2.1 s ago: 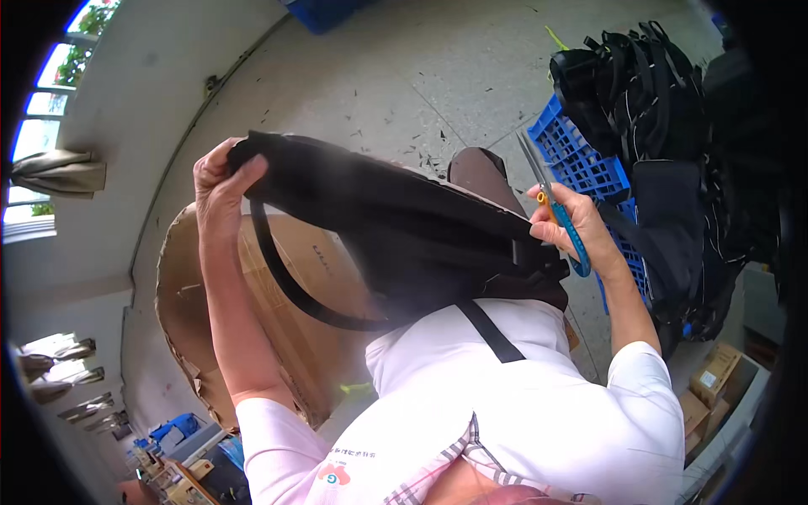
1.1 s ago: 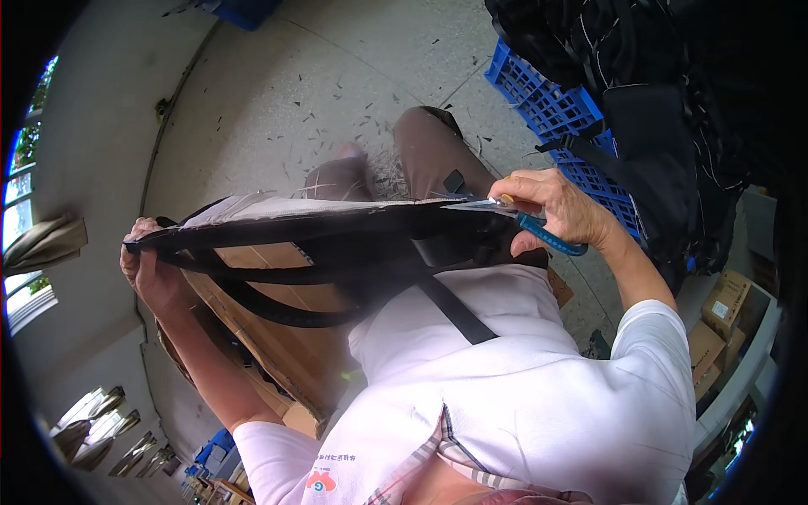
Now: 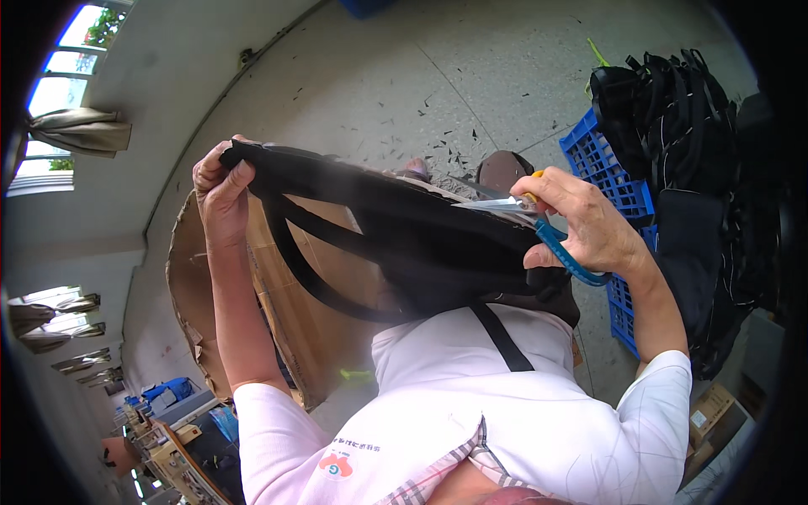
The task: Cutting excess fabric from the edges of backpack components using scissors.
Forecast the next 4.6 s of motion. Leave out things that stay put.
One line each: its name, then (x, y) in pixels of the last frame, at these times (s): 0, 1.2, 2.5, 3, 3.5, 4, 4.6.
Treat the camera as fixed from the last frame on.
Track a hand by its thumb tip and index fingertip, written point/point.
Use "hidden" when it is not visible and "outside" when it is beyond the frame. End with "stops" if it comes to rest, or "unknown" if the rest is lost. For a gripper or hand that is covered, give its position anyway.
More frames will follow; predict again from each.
scissors with blue and yellow handles: (530, 210) (470, 204) (426, 180) (419, 156) (407, 158) (407, 158) (407, 152)
black backpack component: (398, 234) (376, 240) (353, 237) (360, 226) (365, 235) stops
left hand: (246, 167)/(247, 151) (232, 199)/(228, 178) (251, 183)/(250, 175) (286, 181)/(280, 169) (309, 180)/(296, 167) (307, 176)/(299, 167) (333, 179)/(320, 171)
right hand: (521, 279)/(520, 197) (464, 258)/(475, 189) (415, 229)/(432, 170) (405, 227)/(418, 142) (400, 217)/(413, 146) (401, 214)/(418, 147) (403, 202)/(414, 142)

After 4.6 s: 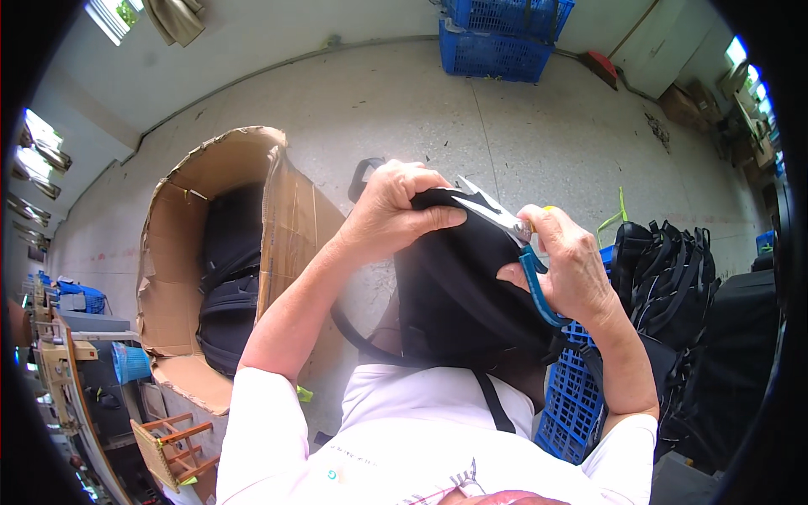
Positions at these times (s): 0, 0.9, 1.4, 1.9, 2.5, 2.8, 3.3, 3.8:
scissors with blue and yellow handles: (523, 232) (555, 236) (586, 286) (616, 473) (597, 469) (639, 462) (664, 296) (629, 310)
black backpack component: (461, 284) (478, 274) (206, 265) hidden hidden hidden hidden hidden
black backpack component: (662, 372) (662, 372) (662, 372) (662, 372) (656, 399) (692, 412) (471, 169) (367, 232)
left hand: (464, 220)/(450, 205) (402, 204)/(395, 192) (276, 136)/(286, 121) (277, 174)/(283, 150) (422, 216)/(445, 199) (432, 212)/(455, 195) (464, 122)/(473, 114) (417, 192)/(417, 175)
right hand: (500, 268)/(530, 228) (525, 257)/(542, 216) (569, 284)/(589, 269) (616, 461)/(618, 470) (593, 458)/(593, 466) (631, 451)/(642, 451) (604, 376)/(634, 303) (606, 359)/(616, 301)

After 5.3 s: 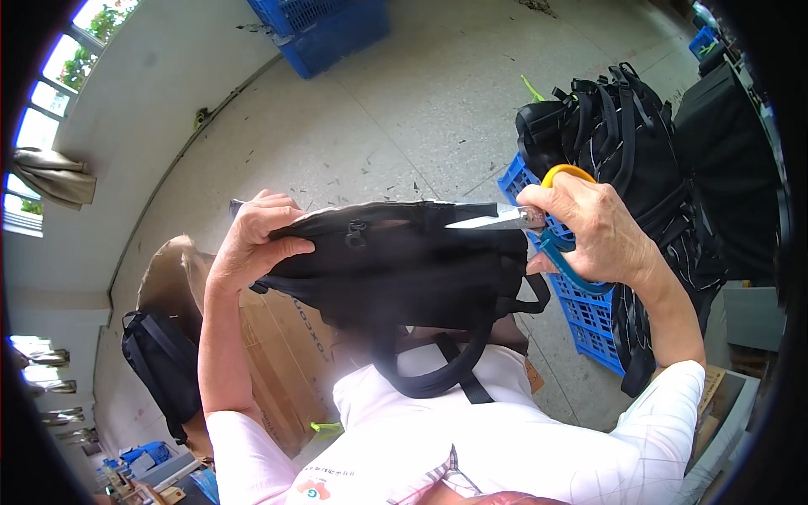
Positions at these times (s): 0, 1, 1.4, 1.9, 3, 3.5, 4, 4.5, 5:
scissors with blue and yellow handles: (535, 220) (535, 223) (500, 199) (485, 199) (424, 173) (406, 183) (371, 190) (350, 197) (337, 209)
black backpack component: (398, 268) (400, 276) (408, 271) (382, 257) (388, 254) (387, 259) (378, 260) (377, 264) (375, 267)
left hand: (315, 255)/(309, 226) (324, 266)/(322, 238) (346, 257)/(342, 233) (275, 226)/(267, 204) (271, 240)/(261, 216) (264, 250)/(250, 232) (262, 262)/(248, 239) (261, 267)/(247, 245) (268, 273)/(250, 250)
right hand: (522, 268)/(528, 205) (524, 256)/(530, 201) (487, 250)/(479, 186) (472, 240)/(464, 198) (430, 238)/(426, 162) (417, 239)/(410, 174) (385, 241)/(373, 176) (361, 237)/(348, 184) (351, 250)/(333, 199)

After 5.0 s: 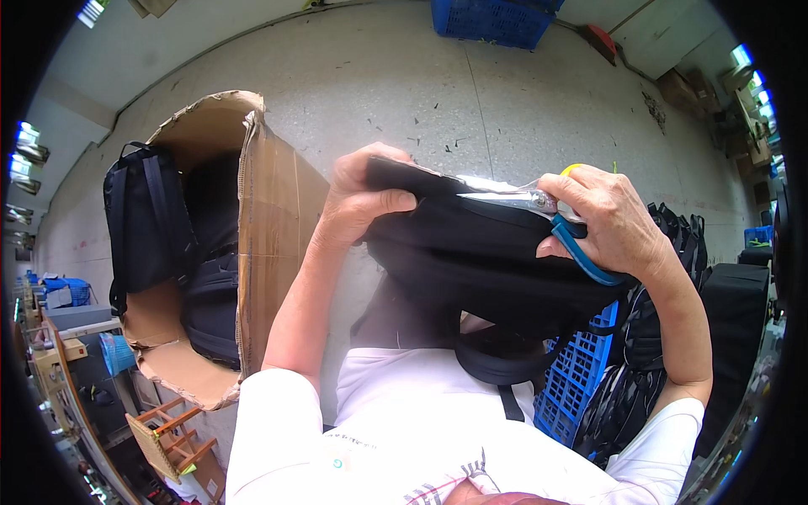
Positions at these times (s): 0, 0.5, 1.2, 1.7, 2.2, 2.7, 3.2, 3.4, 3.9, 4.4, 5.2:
scissors with blue and yellow handles: (548, 206) (557, 207) (556, 219) (546, 210) (513, 211) (640, 144) (663, 253) (736, 237) (625, 135) (624, 273) (607, 310)
black backpack component: (480, 259) (485, 256) (495, 273) (487, 269) (489, 280) (493, 252) (529, 187) (598, 215) (581, 289) (532, 206) (455, 237)
left hand: (416, 207)/(407, 168) (422, 203)/(412, 168) (434, 222)/(424, 184) (446, 225)/(426, 192) (462, 238)/(442, 204) (391, 202)/(371, 177) (318, 182)/(338, 158) (370, 252)/(402, 235) (556, 221)/(564, 168) (374, 69)/(366, 39) (334, 81)/(352, 49)
right hand: (536, 249)/(547, 193) (543, 240)/(551, 208) (547, 282)/(549, 211) (533, 269)/(537, 215) (507, 276)/(511, 211) (621, 187)/(619, 137) (641, 248)/(654, 230) (707, 235)/(725, 215) (612, 190)/(606, 122) (598, 285)/(611, 253) (578, 355)/(603, 293)

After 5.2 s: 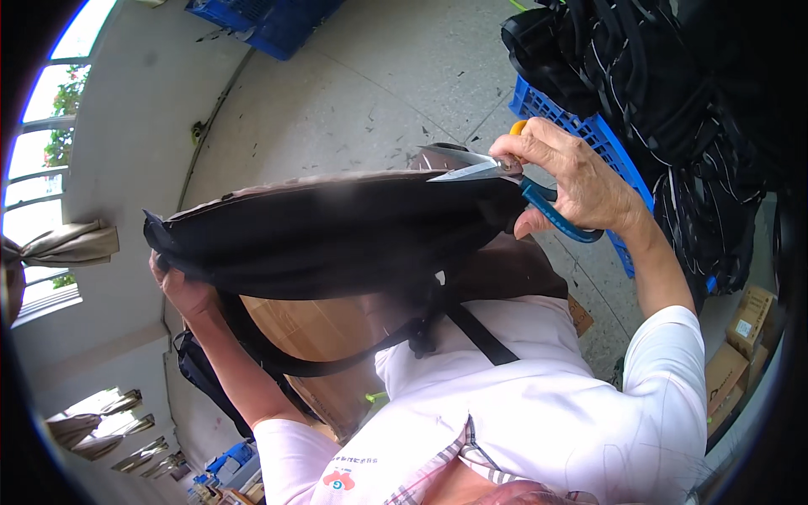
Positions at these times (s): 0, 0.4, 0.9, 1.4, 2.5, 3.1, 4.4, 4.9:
scissors with blue and yellow handles: (513, 170) (467, 168) (452, 169) (423, 174) (355, 182) (337, 183) (301, 200) (274, 180)
black backpack component: (347, 234) (330, 242) (330, 244) (325, 245) (309, 252) (305, 253) (304, 253) (261, 257)
left hand: (175, 262)/(169, 234) (180, 271)/(174, 240) (189, 272)/(179, 244) (191, 270)/(186, 247) (204, 278)/(193, 255) (201, 275)/(209, 255) (216, 273)/(220, 266) (206, 280)/(206, 273)
right hand: (512, 251)/(496, 155) (486, 239)/(457, 160) (460, 233)/(449, 162) (430, 227)/(423, 165) (370, 234)/(350, 174) (366, 228)/(325, 174) (328, 246)/(286, 190) (294, 247)/(272, 165)

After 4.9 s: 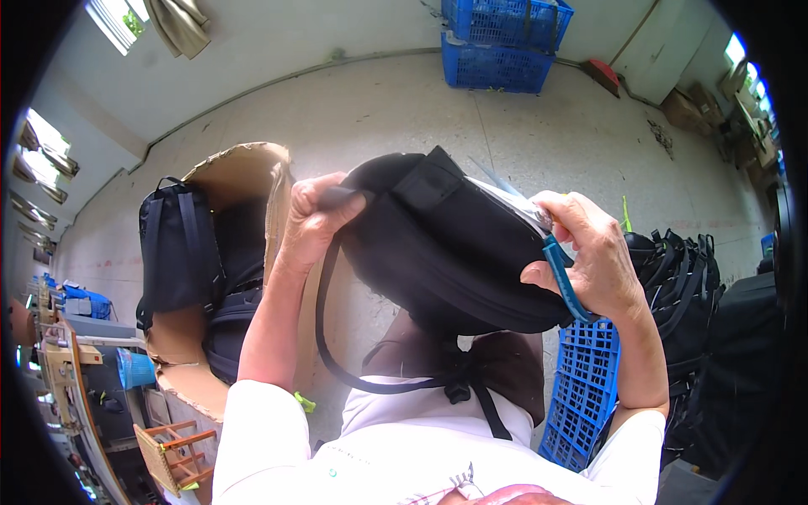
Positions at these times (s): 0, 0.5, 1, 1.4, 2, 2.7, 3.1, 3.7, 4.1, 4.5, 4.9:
scissors with blue and yellow handles: (545, 227) (540, 217) (543, 225) (559, 223) (567, 210) (554, 210) (570, 192) (533, 176) (507, 166) (671, 261) (687, 392)
black backpack component: (448, 246) (454, 249) (454, 251) (463, 257) (468, 259) (460, 250) (500, 229) (168, 304) (243, 338) stops
left hand: (365, 200)/(367, 194) (379, 215)/(368, 208) (385, 215)/(375, 207) (399, 224)/(383, 199) (410, 217)/(398, 206) (407, 210)/(400, 192) (376, 252)/(336, 189) (146, 352)/(144, 340) (224, 370)/(229, 370) (151, 295)/(140, 296) (167, 285)/(145, 286)
right hand: (517, 279)/(540, 212) (512, 275)/(537, 209) (521, 267)/(544, 219) (540, 269)/(555, 211) (558, 256)/(563, 204) (540, 268)/(548, 194) (539, 225)/(538, 183) unknown

